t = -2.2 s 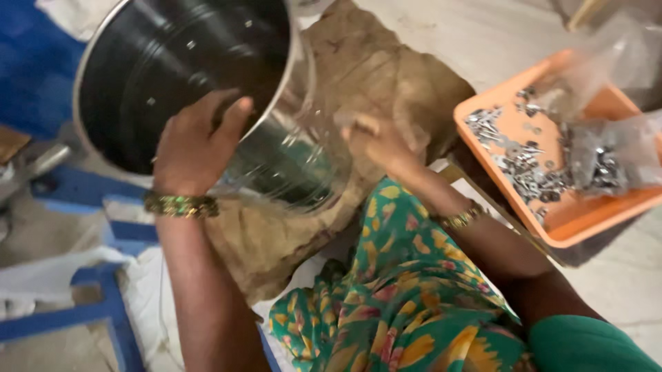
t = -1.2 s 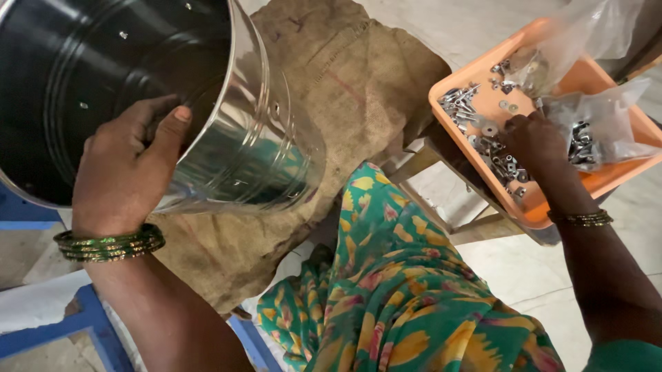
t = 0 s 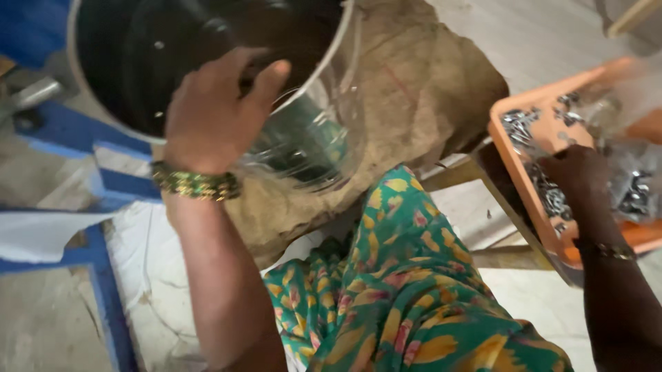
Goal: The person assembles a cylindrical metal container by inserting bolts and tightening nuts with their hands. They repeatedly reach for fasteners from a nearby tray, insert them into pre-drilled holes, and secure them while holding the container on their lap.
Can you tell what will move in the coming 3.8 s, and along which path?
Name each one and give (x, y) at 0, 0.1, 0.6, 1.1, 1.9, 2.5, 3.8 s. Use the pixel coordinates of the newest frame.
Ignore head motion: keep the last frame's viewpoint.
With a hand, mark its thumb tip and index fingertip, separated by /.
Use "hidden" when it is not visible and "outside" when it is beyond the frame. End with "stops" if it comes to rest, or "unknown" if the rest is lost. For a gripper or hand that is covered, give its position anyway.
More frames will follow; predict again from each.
ribbed steel cylindrical container: (238, 77) (234, 83) (237, 92) (220, 92) (165, 82) stops
flat metal washer: hidden hidden hidden (458, 109) (242, 104) (90, 80) (201, 59)
metal bolt: hidden hidden hidden hidden (291, 93) hidden (247, 80)
left hand: (284, 67)/(265, 56) (281, 66)/(260, 57) (275, 70)/(262, 65) (248, 68)/(243, 46) (229, 116)/(224, 100) (47, 73)/(109, 91) (194, 75)/(189, 45)
right hand: (538, 159)/(553, 163) (539, 158)/(556, 161) (555, 156)/(562, 149) (472, 112)/(466, 106) (268, 99)/(267, 95) (315, 137)/(313, 141) (254, 83)/(254, 64)

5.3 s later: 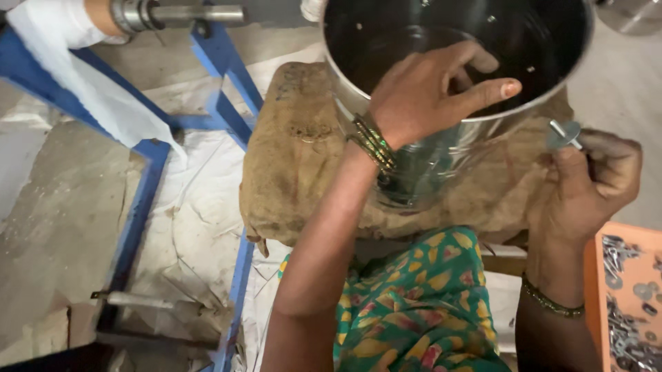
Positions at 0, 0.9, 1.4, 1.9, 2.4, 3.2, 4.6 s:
ribbed steel cylindrical container: (447, 88) (468, 96) (463, 91) (464, 91) (463, 91) (442, 93) (422, 99)
flat metal washer: (563, 135) (523, 150) (514, 142) (512, 141) (510, 139) (478, 142) (410, 199)
metal bolt: (566, 135) (526, 152) (520, 145) (518, 145) (518, 143) (484, 150) (407, 207)
left hand: (512, 93)/(486, 63) (528, 108)/(496, 93) (523, 118)/(488, 100) (525, 124)/(487, 104) (523, 125)/(483, 102) (424, 113)/(397, 93) (401, 233)/(403, 232)
right hand: (563, 138)/(581, 148) (528, 158)/(538, 154) (519, 151)/(524, 144) (519, 150)/(523, 144) (512, 152)/(520, 139) (493, 119)/(521, 87) outside

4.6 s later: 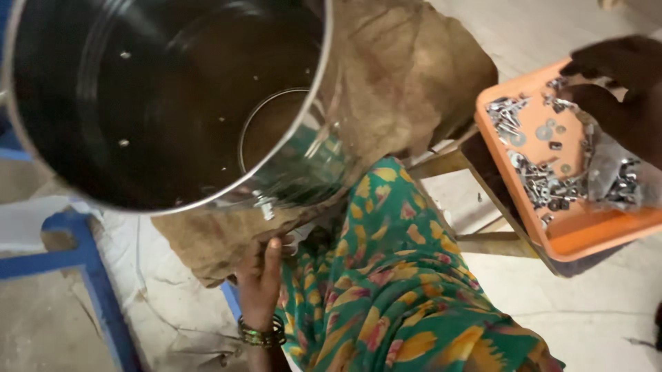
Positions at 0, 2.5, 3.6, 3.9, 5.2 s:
ribbed steel cylindrical container: (191, 103) (139, 152) (135, 97) (110, 118) (95, 159)
flat metal washer: (264, 202) (191, 244) (213, 227) (204, 227) (113, 165)
metal bolt: (267, 211) (197, 249) (217, 231) (207, 230) (116, 164)
left hand: (276, 240)/(282, 233) (204, 252)/(214, 262) (217, 236)/(246, 237) (208, 235)/(240, 236) (262, 232)/(276, 226)
right hand: (570, 92)/(574, 67) (337, 76)/(325, 75) (201, 171)/(203, 174) (124, 163)/(144, 156) (19, 65)/(17, 24)

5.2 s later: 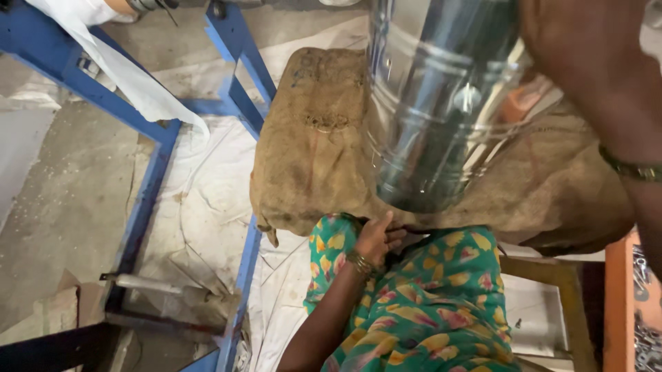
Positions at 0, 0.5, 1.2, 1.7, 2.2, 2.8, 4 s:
ribbed steel cylindrical container: (460, 88) (515, 84) (580, 80) (533, 138) (460, 150) (463, 150) (476, 150)
flat metal washer: (467, 98) (546, 62) (659, 10) (563, 102) (424, 165) (438, 150) hidden
metal bolt: (469, 99) (549, 61) outside (565, 100) (423, 163) (438, 148) hidden
left hand: (390, 212)/(397, 217) (386, 222)/(393, 225) (490, 211)/(478, 198) (413, 207)/(402, 174) (373, 229)/(369, 222) (369, 208)/(371, 168) (496, 129)/(487, 122)

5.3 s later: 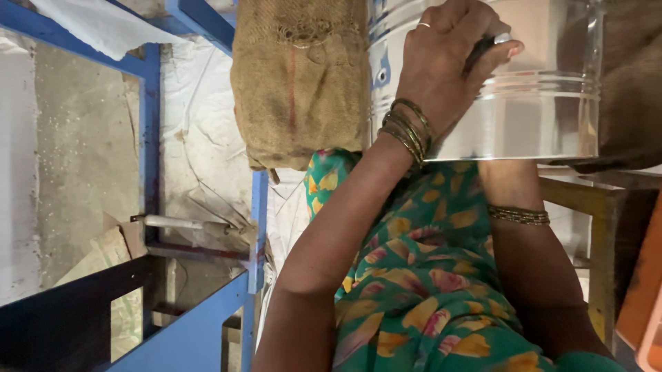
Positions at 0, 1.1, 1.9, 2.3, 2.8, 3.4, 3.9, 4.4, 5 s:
ribbed steel cylindrical container: (486, 67) (484, 58) (485, 52) stops

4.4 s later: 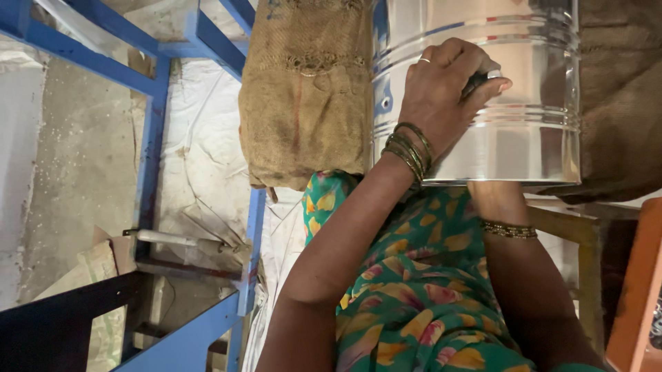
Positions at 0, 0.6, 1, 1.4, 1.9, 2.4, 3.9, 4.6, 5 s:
ribbed steel cylindrical container: (477, 83) (477, 81) (476, 79) (475, 80) (475, 81) (471, 76) (460, 66) (525, 55) (534, 52)
left hand: (506, 84)/(489, 71) (506, 83)/(489, 68) (504, 84)/(487, 67) (504, 84)/(487, 68) (502, 85)/(487, 69) (495, 83)/(479, 69) (371, 111)/(369, 106) (474, 127)/(479, 104) (489, 131)/(498, 115)
right hand: (511, 97)/(501, 93) (512, 98)/(503, 95) (513, 99)/(504, 96) (514, 98)/(506, 96) (520, 96)/(512, 95) (524, 100)/(513, 99) (537, 190)/(563, 145) (548, 208)/(571, 177) outside

